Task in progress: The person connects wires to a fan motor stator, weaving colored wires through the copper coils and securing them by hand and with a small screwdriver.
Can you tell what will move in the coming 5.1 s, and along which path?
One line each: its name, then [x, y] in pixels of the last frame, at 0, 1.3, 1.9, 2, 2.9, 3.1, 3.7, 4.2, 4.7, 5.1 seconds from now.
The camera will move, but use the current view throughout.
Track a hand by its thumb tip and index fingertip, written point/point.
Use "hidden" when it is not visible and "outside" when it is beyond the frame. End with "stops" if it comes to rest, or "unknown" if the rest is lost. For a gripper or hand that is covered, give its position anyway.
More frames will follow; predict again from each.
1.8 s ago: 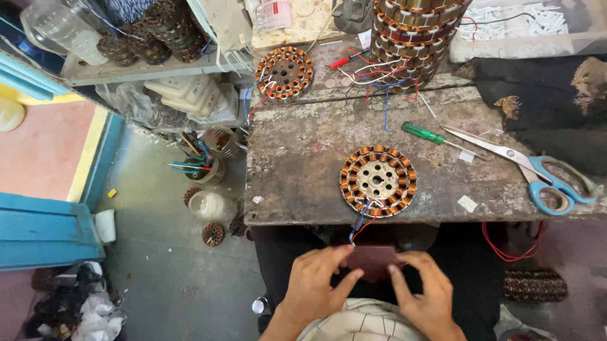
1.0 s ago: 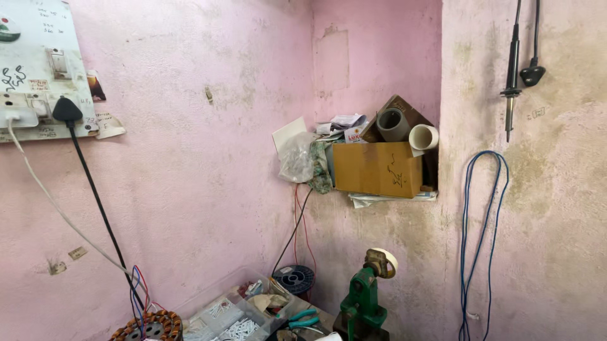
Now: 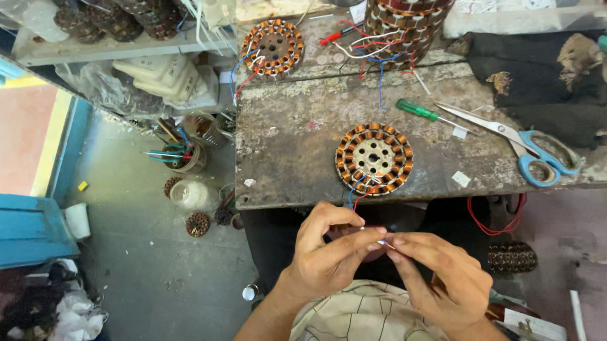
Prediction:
round copper-coil fan stator with red and blue leads: [374, 159] [353, 180] [361, 174] [363, 175] [372, 179] [372, 178] [372, 182] [372, 181] [369, 182] [373, 179]
left hand: [375, 243]/[381, 231] [361, 181]/[356, 164] [358, 197]/[349, 183] [362, 193]/[349, 187] [361, 206]/[364, 182] [363, 195]/[359, 174] [370, 211]/[373, 170] [372, 182]/[367, 170] [376, 176]/[372, 163] [348, 156]/[330, 135]
right hand: [390, 248]/[403, 238] [371, 140]/[377, 138] [388, 200]/[409, 141] [386, 216]/[403, 158] [377, 191]/[380, 182] [375, 191]/[378, 181] [368, 190]/[373, 179] [360, 195]/[365, 181] [354, 198]/[357, 173] [374, 204]/[378, 172]

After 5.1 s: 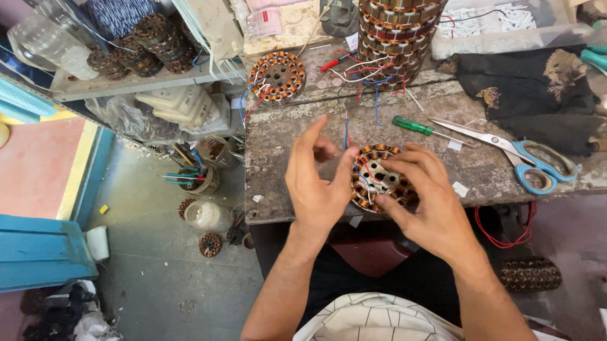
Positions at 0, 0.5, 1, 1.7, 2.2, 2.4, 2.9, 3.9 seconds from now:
left hand: [353, 151]/[335, 129] [366, 191]/[381, 173] [362, 190]/[370, 179] [372, 193]/[379, 188] [375, 198]/[384, 184] [377, 185]/[378, 171] [367, 189]/[373, 180] [374, 185]/[376, 179]
right hand: [380, 201]/[386, 170] [383, 197]/[393, 179] [385, 194]/[389, 187] [385, 195]/[390, 187] [374, 216]/[397, 169] [378, 215]/[398, 177] [389, 194]/[390, 177] [386, 190]/[390, 181]

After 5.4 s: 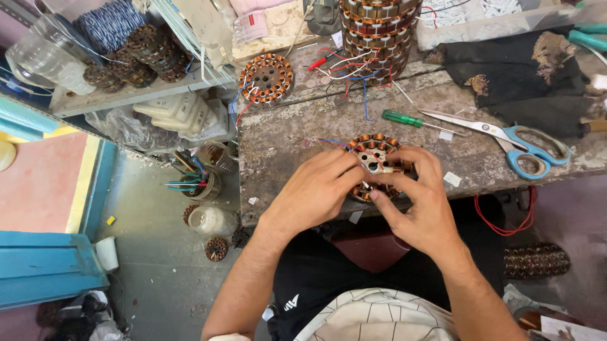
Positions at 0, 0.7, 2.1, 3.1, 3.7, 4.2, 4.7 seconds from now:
left hand: [352, 188]/[360, 177] [354, 186]/[355, 177] [366, 195]/[367, 188] [380, 179]/[371, 169] [389, 193]/[389, 184] [390, 198]/[394, 191] [395, 201]/[400, 195]
right hand: [373, 196]/[374, 179] [373, 193]/[375, 184] [394, 186]/[405, 164] [390, 188]/[395, 165] [400, 191]/[405, 170] [413, 203]/[421, 189] [430, 201]/[433, 193]

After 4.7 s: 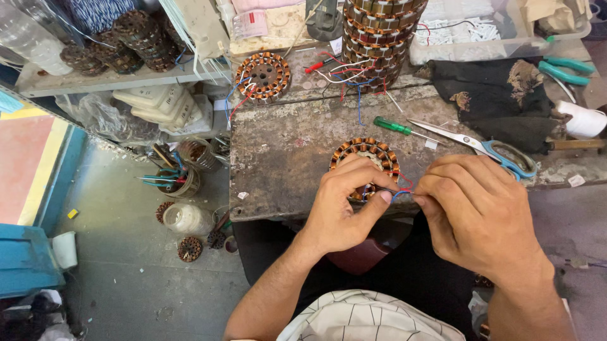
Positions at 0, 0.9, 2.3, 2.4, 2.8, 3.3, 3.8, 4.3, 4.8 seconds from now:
left hand: [386, 195]/[391, 190] [392, 209]/[392, 202] [387, 200]/[398, 190] [386, 201]/[395, 191] [393, 206]/[393, 199] [394, 200]/[397, 195] [390, 210]/[405, 198] [395, 217]/[402, 210] [395, 215]/[398, 213]
right hand: [419, 196]/[423, 187] [415, 206]/[412, 197] [401, 206]/[409, 196] [406, 208]/[411, 198] [407, 197]/[412, 199] [416, 204]/[428, 197] [415, 211]/[415, 213] [413, 210]/[421, 213] [413, 216]/[422, 211]

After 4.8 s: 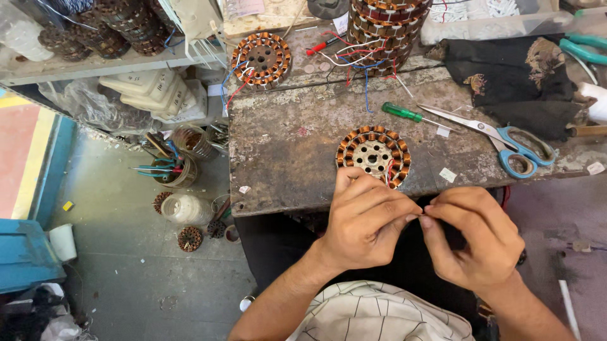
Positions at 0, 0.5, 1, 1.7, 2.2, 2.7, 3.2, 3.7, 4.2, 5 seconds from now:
left hand: [409, 212]/[413, 211] [406, 211]/[410, 207] [410, 216]/[414, 204] [410, 217]/[406, 204] [397, 222]/[395, 217] [405, 217]/[408, 208] [366, 208]/[365, 201] [346, 184]/[344, 183] [368, 203]/[369, 196] [392, 193]/[394, 188]
right hand: [427, 212]/[438, 207] [427, 218]/[423, 210] [427, 213]/[434, 208] [431, 214]/[436, 211] [415, 222]/[421, 212] [424, 217]/[429, 205] [388, 220]/[387, 205] [323, 135]/[320, 133] [310, 142]/[311, 135] [408, 202]/[425, 199]

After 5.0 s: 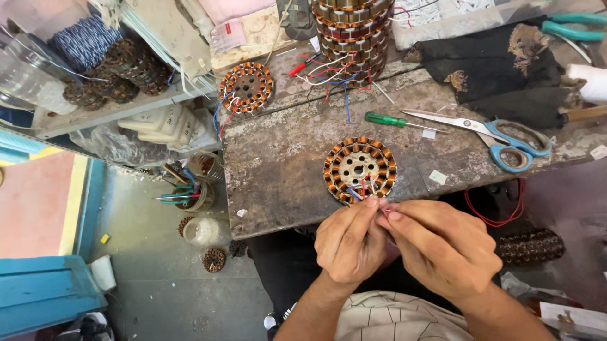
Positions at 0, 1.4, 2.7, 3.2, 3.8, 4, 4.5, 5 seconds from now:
left hand: [374, 205]/[371, 200] [391, 189]/[386, 172] [376, 191]/[366, 180] [372, 188]/[341, 143] [370, 188]/[371, 172] [369, 188]/[372, 177] [367, 189]/[368, 179] [366, 190]/[366, 180]
right hand: [385, 213]/[397, 209] [411, 168]/[416, 163] [379, 160]/[374, 148] [423, 145]/[405, 148] [398, 151]/[409, 100] [401, 164]/[412, 121] [384, 186]/[383, 174] [383, 178]/[385, 169]

